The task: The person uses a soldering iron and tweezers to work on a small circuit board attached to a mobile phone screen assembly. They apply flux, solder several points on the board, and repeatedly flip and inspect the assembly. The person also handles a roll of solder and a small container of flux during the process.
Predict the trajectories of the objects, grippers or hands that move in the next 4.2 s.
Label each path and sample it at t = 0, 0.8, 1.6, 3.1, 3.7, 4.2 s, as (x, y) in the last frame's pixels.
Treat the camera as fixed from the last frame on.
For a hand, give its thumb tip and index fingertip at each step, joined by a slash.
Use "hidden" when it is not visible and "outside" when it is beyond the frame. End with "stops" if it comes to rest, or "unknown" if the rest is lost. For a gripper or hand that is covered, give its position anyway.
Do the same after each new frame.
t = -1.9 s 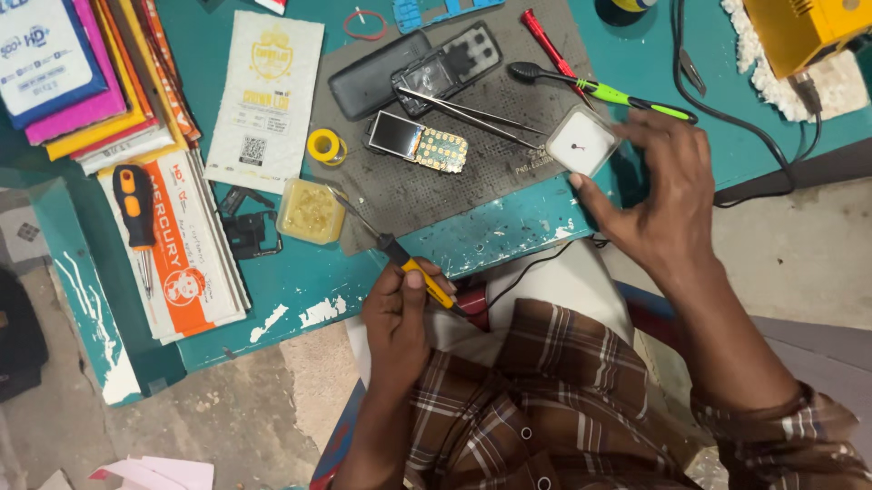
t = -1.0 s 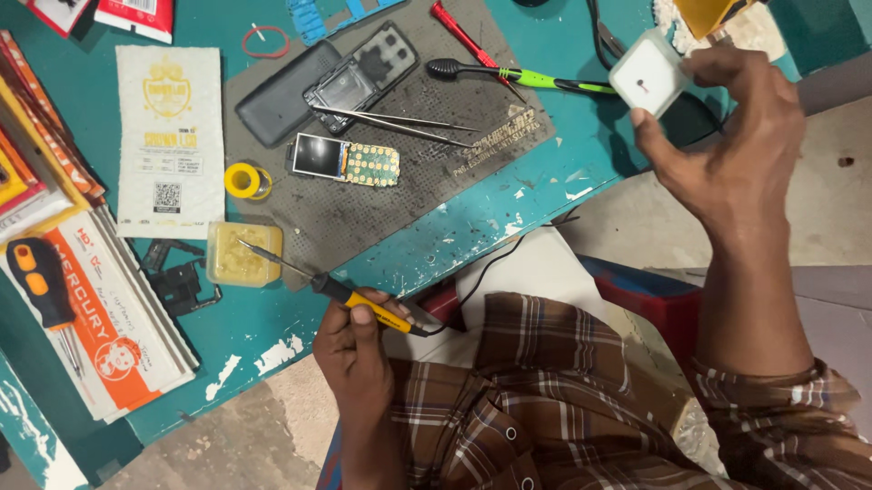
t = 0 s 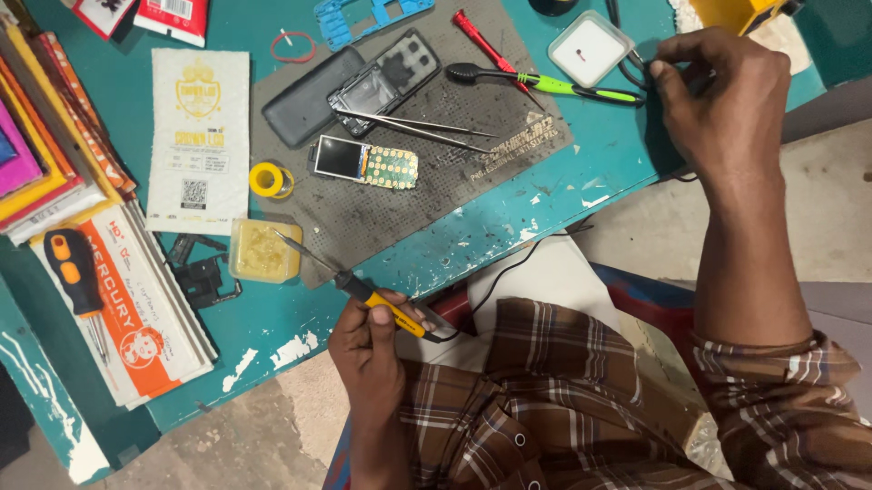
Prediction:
yellow and black soldering iron: (367, 294) (360, 309) (355, 308) (301, 337) (304, 340) (309, 339)
left hand: (382, 307)/(400, 301) (375, 323)/(394, 315) (372, 324)/(393, 316) (312, 349)/(341, 332) (313, 351)/(344, 334) (319, 352)/(348, 334)
right hand: (667, 71)/(669, 56) (643, 78)/(649, 76) (664, 88)/(670, 80) (237, 276)/(237, 254) (241, 276)/(239, 252) (251, 275)/(250, 253)

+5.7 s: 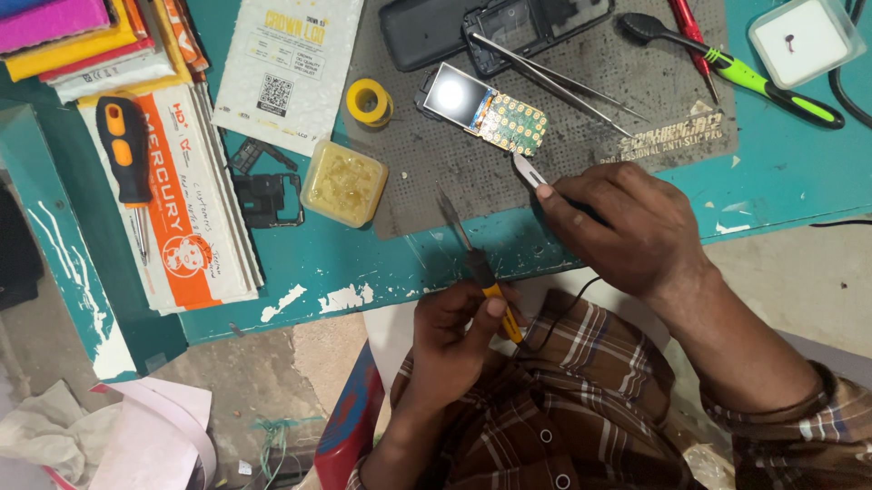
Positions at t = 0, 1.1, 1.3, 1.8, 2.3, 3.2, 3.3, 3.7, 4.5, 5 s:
yellow and black soldering iron: (488, 280) (490, 281) (490, 282) (491, 280) (483, 283) (502, 295) (519, 297) (695, 306) (768, 163) (738, 176)
left hand: (500, 302)/(511, 301) (501, 302)/(514, 300) (500, 303)/(513, 301) (503, 302)/(518, 298) (496, 302)/(512, 300) (516, 315)/(535, 310) (539, 318)/(557, 311) (715, 349)/(727, 352) (543, 183)/(524, 181) (542, 159)/(528, 163)
right hand: (550, 204)/(541, 192) (552, 206)/(542, 192) (552, 207)/(542, 191) (551, 211)/(551, 203) (818, 166)/(823, 162) outside outside (630, 408)/(620, 351) (801, 197)/(782, 152) (760, 211)/(753, 166)

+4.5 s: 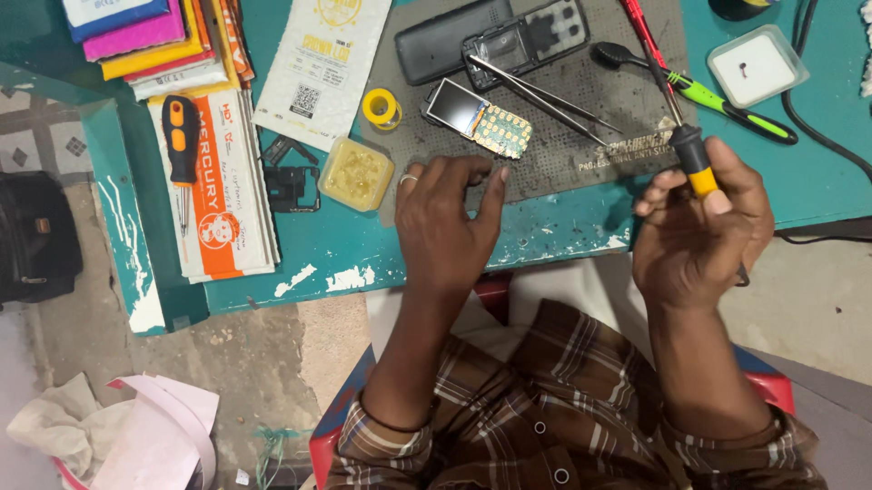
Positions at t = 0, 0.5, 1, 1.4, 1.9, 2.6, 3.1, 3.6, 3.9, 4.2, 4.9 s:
yellow and black soldering iron: (698, 166) (671, 176) (665, 178) (665, 179) (663, 179) (664, 178) (661, 179) (662, 178) (670, 165) stops
left hand: (500, 173)/(485, 171) (501, 154)/(491, 158) (488, 168)/(483, 160) (482, 182)/(479, 172) (477, 192)/(479, 175) (477, 171)/(477, 162) (484, 173)/(484, 167) (499, 178)/(493, 170) (493, 166)/(483, 154) (377, 84)/(372, 65) (379, 64)/(383, 17)
right hand: (723, 194)/(710, 158) (689, 205)/(684, 168) (683, 208)/(678, 170) (682, 208)/(678, 172) (680, 210)/(676, 175) (681, 210)/(677, 175) (678, 210)/(674, 175) (678, 209)/(676, 172) (700, 202)/(685, 160) (705, 204)/(682, 171) (700, 207)/(683, 158)

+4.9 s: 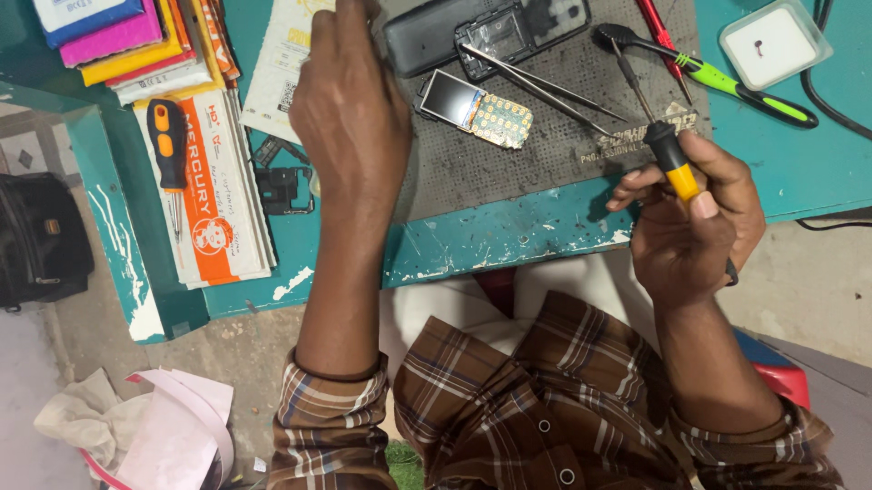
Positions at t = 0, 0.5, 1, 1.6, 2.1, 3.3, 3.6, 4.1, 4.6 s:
yellow and black soldering iron: (674, 162) (677, 166) (711, 195) (587, 250) (574, 259) stops
yellow solder wire roll: hidden hidden (430, 176) (455, 200) (460, 195) stops
left hand: (362, 60)/(363, 11) (371, 68)/outside (387, 110)/(323, 77) (430, 143)/(387, 114) (440, 142)/(398, 113) (443, 141)/(399, 120) stops
right hand: (705, 202)/(687, 149) (708, 208)/(685, 145) (735, 193)/(705, 189) (571, 241)/(590, 225) (556, 250)/(573, 244) (551, 247)/(570, 237) stops

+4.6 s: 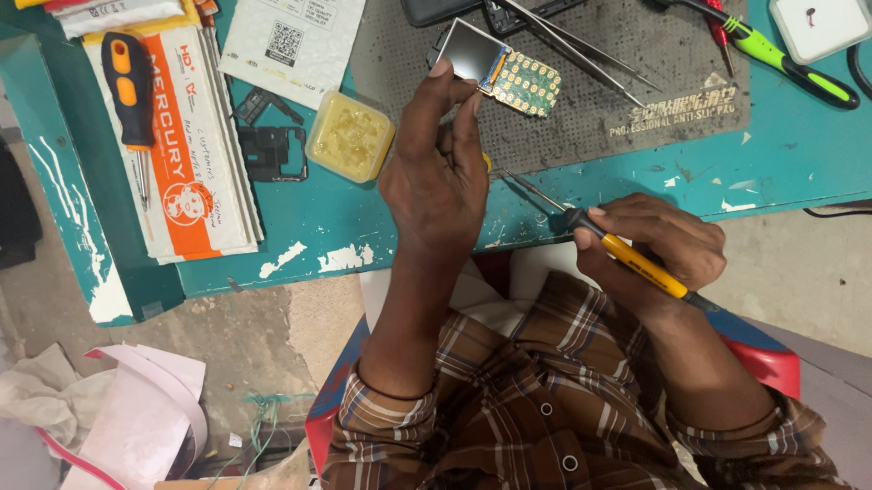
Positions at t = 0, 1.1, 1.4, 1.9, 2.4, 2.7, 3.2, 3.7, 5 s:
yellow and black soldering iron: (599, 235) (626, 237) (670, 231) (667, 228) (659, 228) (658, 229) (631, 255) (588, 270) (623, 264)
yellow solder wire roll: (485, 163) hidden hidden (475, 200) (475, 200) (475, 200) (478, 205) (489, 212) (485, 210)
left hand: (471, 104)/(434, 72) (480, 110)/(451, 71) (481, 106)/(454, 45) (334, 81)/outside (457, 64)/outside (442, 78)/outside (478, 224)/(462, 177) (487, 230)/(477, 201) (485, 231)/(477, 198)
right hand: (578, 224)/(602, 216) (605, 222)/(627, 220) (661, 233)/(673, 213) (657, 228)/(668, 212) (647, 221)/(655, 215) (645, 221)/(657, 213) (611, 244)/(629, 233) (563, 265)/(585, 250) (614, 257)/(621, 248)

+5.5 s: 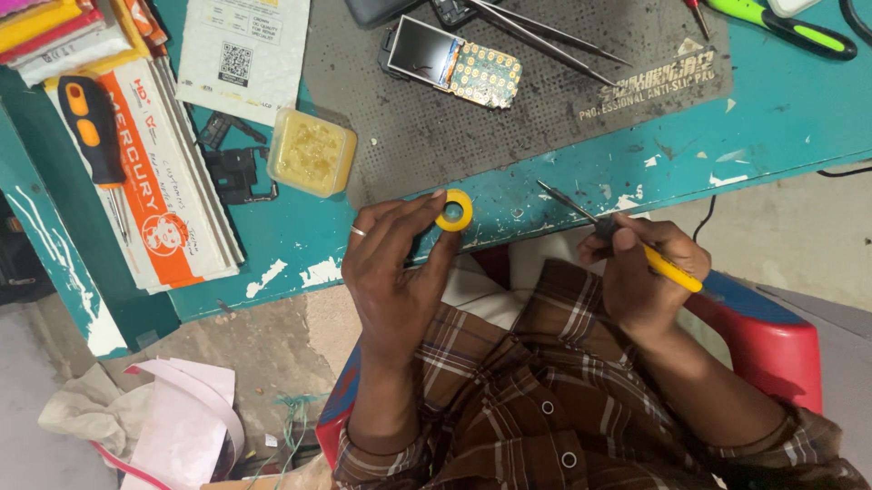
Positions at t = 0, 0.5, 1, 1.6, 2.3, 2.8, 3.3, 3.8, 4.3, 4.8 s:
yellow and black soldering iron: (631, 242) (634, 240) (637, 239) (636, 235) (640, 233) (627, 252) (644, 263) (644, 242) (609, 263) (583, 253)
right hand: (622, 232)/(616, 228) (619, 229)/(633, 225) (623, 223)/(633, 221) (625, 221)/(630, 216) (632, 226)/(634, 212) (604, 236)/(621, 233) (633, 265)/(645, 243) (641, 244)/(640, 223) (594, 255)/(610, 245) (566, 239)/(583, 237)

